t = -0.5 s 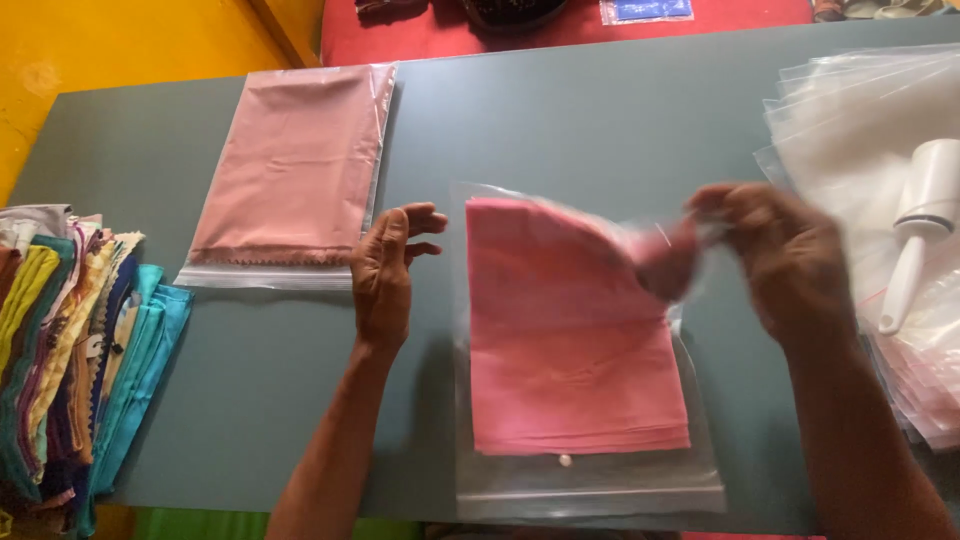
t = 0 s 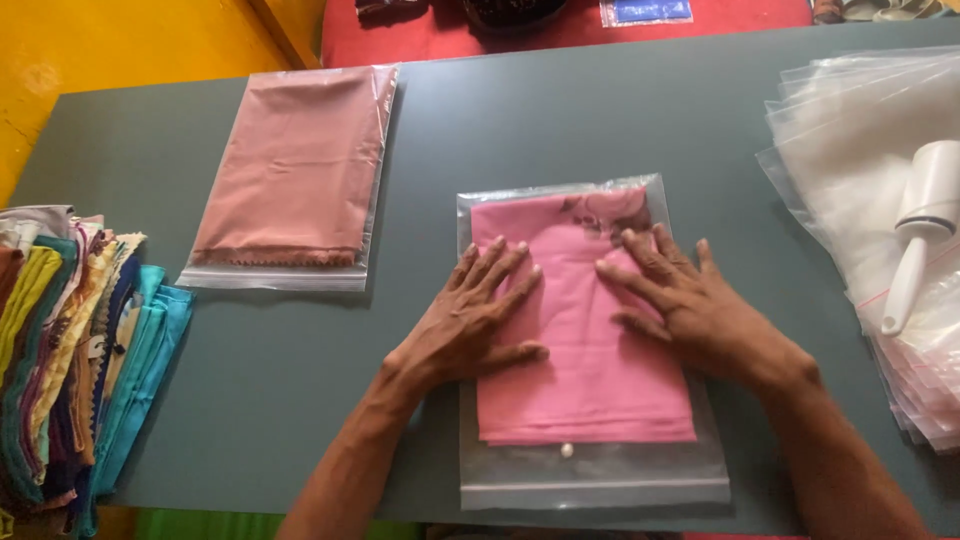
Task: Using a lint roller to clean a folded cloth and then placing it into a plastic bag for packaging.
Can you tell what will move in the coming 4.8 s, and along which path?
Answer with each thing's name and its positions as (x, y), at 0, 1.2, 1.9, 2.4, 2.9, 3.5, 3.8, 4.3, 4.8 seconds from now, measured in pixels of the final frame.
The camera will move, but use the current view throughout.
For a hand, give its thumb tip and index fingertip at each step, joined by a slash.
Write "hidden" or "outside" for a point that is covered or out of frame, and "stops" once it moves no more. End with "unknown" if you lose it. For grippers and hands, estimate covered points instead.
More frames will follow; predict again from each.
pink floral cloth in clear zip bag: (579, 333) (568, 195) (569, 193) (572, 196) (572, 203) (572, 203) (567, 204) stops
left hand: (542, 348)/(538, 266) (553, 357)/(548, 307) (528, 308)/(528, 309) (543, 317)/(540, 319) (553, 325)/(552, 324) (552, 323)/(554, 323) (543, 311)/(541, 316) (520, 297)/(523, 305) (512, 296)/(511, 307)
right hand: (618, 317)/(600, 264) (620, 318)/(613, 303) (606, 311)/(607, 302) (584, 317)/(587, 314) (569, 330)/(569, 321) (583, 322)/(578, 318) (583, 320)/(582, 316) (600, 308)/(594, 306) (614, 304)/(604, 305)

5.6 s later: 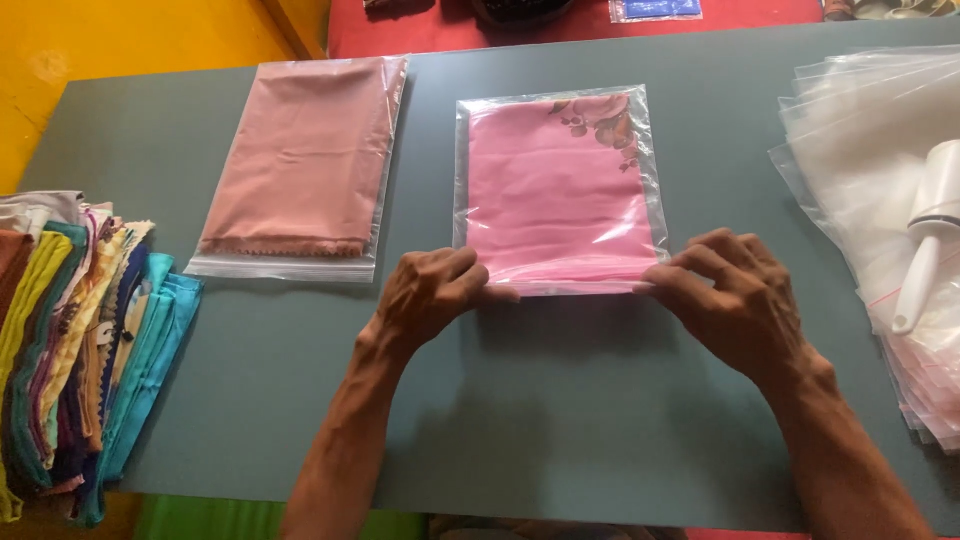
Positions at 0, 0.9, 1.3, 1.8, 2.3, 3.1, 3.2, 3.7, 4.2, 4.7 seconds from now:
pink floral cloth in clear zip bag: (558, 204) (571, 234) (565, 256) (540, 274) (450, 267) (306, 173) (303, 164) (298, 148) stops
left hand: (517, 293)/(459, 294) (475, 261)/(463, 260) (465, 250)/(468, 255) (452, 260)/(454, 254) (368, 232)/(387, 217) (340, 206)/(298, 196) (330, 197)/(289, 187) (320, 184)/(279, 171) (335, 212)/(292, 186) (344, 225)/(310, 189)
right hand: (652, 271)/(653, 284) (675, 250)/(682, 233) (656, 276)/(654, 265) (641, 258)/(638, 235) (533, 238)/(536, 193) (439, 252)/(427, 221) stops

